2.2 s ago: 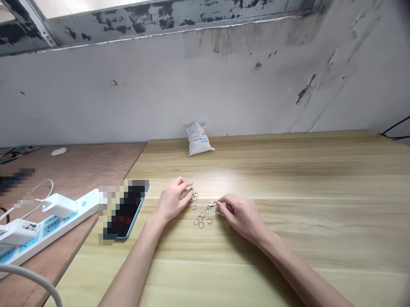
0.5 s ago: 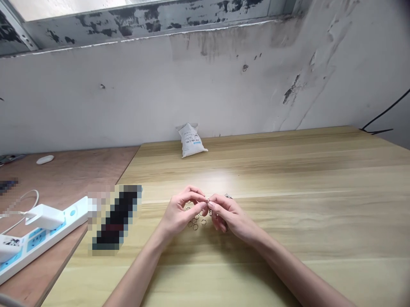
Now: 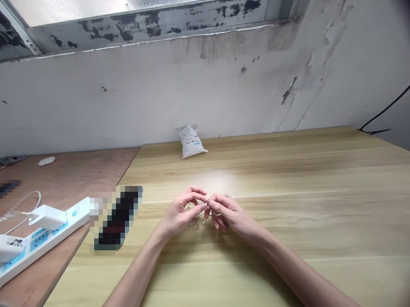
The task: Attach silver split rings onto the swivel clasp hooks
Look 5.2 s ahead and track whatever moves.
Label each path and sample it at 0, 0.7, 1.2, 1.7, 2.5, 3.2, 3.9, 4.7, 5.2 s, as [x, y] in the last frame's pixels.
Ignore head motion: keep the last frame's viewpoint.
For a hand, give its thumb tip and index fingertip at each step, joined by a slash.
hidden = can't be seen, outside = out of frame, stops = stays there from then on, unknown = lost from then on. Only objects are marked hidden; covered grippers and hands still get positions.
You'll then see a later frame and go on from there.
left hand: [205, 204]/[208, 203] [202, 201]/[205, 203] [202, 201]/[203, 203] [190, 208]/[190, 211] [179, 200]/[179, 196] [183, 205]/[184, 195] [177, 200]/[176, 191] [175, 200]/[176, 192] [192, 205]/[193, 196]
right hand: [210, 201]/[210, 213] [210, 202]/[211, 209] [211, 204]/[213, 210] [217, 196]/[216, 200] [195, 213]/[193, 200] [214, 219]/[212, 194] [220, 225]/[215, 198] [210, 213]/[208, 197] [193, 217]/[192, 204]

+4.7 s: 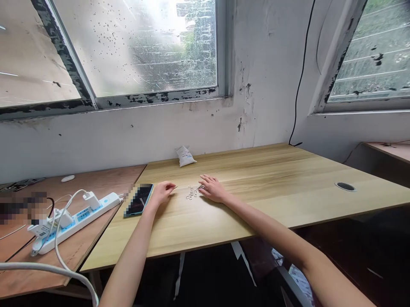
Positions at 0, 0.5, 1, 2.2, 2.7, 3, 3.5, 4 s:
left hand: [178, 188]/[178, 184] [189, 186]/[189, 184] [188, 184]/[188, 182] [187, 183]/[187, 181] [189, 189]/[189, 189] [188, 191]/[191, 191] [187, 189]/[189, 190] [184, 191]/[188, 189]
right hand: [200, 191]/[198, 184] [189, 193]/[188, 187] [190, 193]/[193, 191] [188, 188]/[188, 185] unknown

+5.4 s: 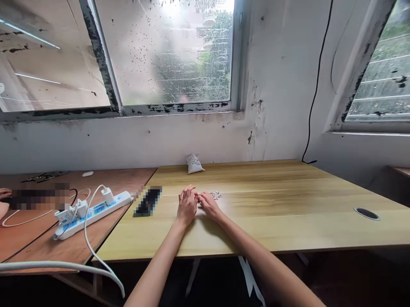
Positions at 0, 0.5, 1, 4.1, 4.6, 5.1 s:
right hand: [195, 202]/[195, 196] [199, 201]/[199, 194] [198, 207]/[197, 200] [209, 200]/[210, 195] [207, 201]/[206, 196] unknown

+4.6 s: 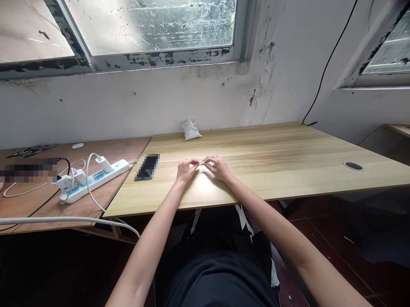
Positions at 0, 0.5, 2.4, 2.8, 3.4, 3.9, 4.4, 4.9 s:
silver swivel clasp hook: [202, 163] hidden hidden hidden hidden [209, 179] stops
silver split ring: [199, 164] [201, 164] hidden hidden hidden [206, 178] stops
left hand: [199, 163]/[198, 159] [200, 163]/[199, 158] [201, 161]/[201, 158] [201, 162]/[200, 157] [204, 171]/[208, 173] [201, 172]/[204, 170] [204, 170]/[203, 172] [205, 168]/[204, 168]

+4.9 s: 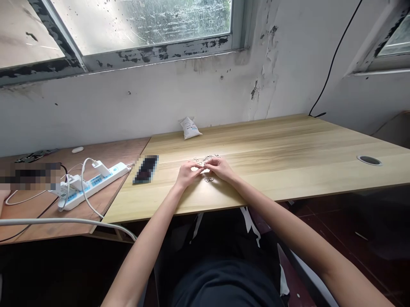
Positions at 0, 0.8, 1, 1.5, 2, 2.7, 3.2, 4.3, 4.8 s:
left hand: [205, 169]/[204, 169] [202, 167]/[202, 168] [202, 167]/[203, 168] [202, 166]/[201, 166] [203, 165]/[201, 163] [201, 165]/[203, 171] [179, 176]/[180, 166] [195, 170]/[197, 173] [195, 171]/[196, 174]
right hand: [203, 166]/[203, 166] [204, 166]/[205, 167] [205, 166]/[205, 166] [204, 169]/[202, 166] [202, 168]/[199, 169] [203, 166]/[205, 176] [207, 171]/[208, 173] [213, 162]/[215, 167] [213, 162]/[214, 167]

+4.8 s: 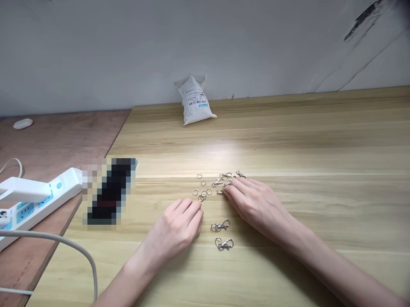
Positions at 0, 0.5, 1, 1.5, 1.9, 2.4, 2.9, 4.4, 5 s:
silver swivel clasp hook: [222, 191] [220, 195] [228, 196] [225, 196] [228, 195] [221, 193] [222, 195] [221, 203] [227, 202]
silver split ring: hidden [202, 210] [208, 208] [210, 207] [213, 196] [213, 194] [215, 197] [216, 204] [225, 210]
left hand: [197, 214]/[198, 218] [198, 210]/[197, 215] [204, 208]/[205, 211] [204, 206]/[204, 214] [211, 197]/[211, 201] [208, 195]/[212, 199] [208, 198]/[213, 199] [207, 197]/[216, 195] [206, 199]/[214, 201]
right hand: [232, 192]/[232, 201] [230, 196]/[231, 204] [236, 194]/[237, 201] [235, 195]/[237, 206] [233, 196]/[233, 194] [229, 198]/[228, 200] [229, 197]/[227, 198] [223, 200]/[226, 204] [229, 199]/[228, 198]

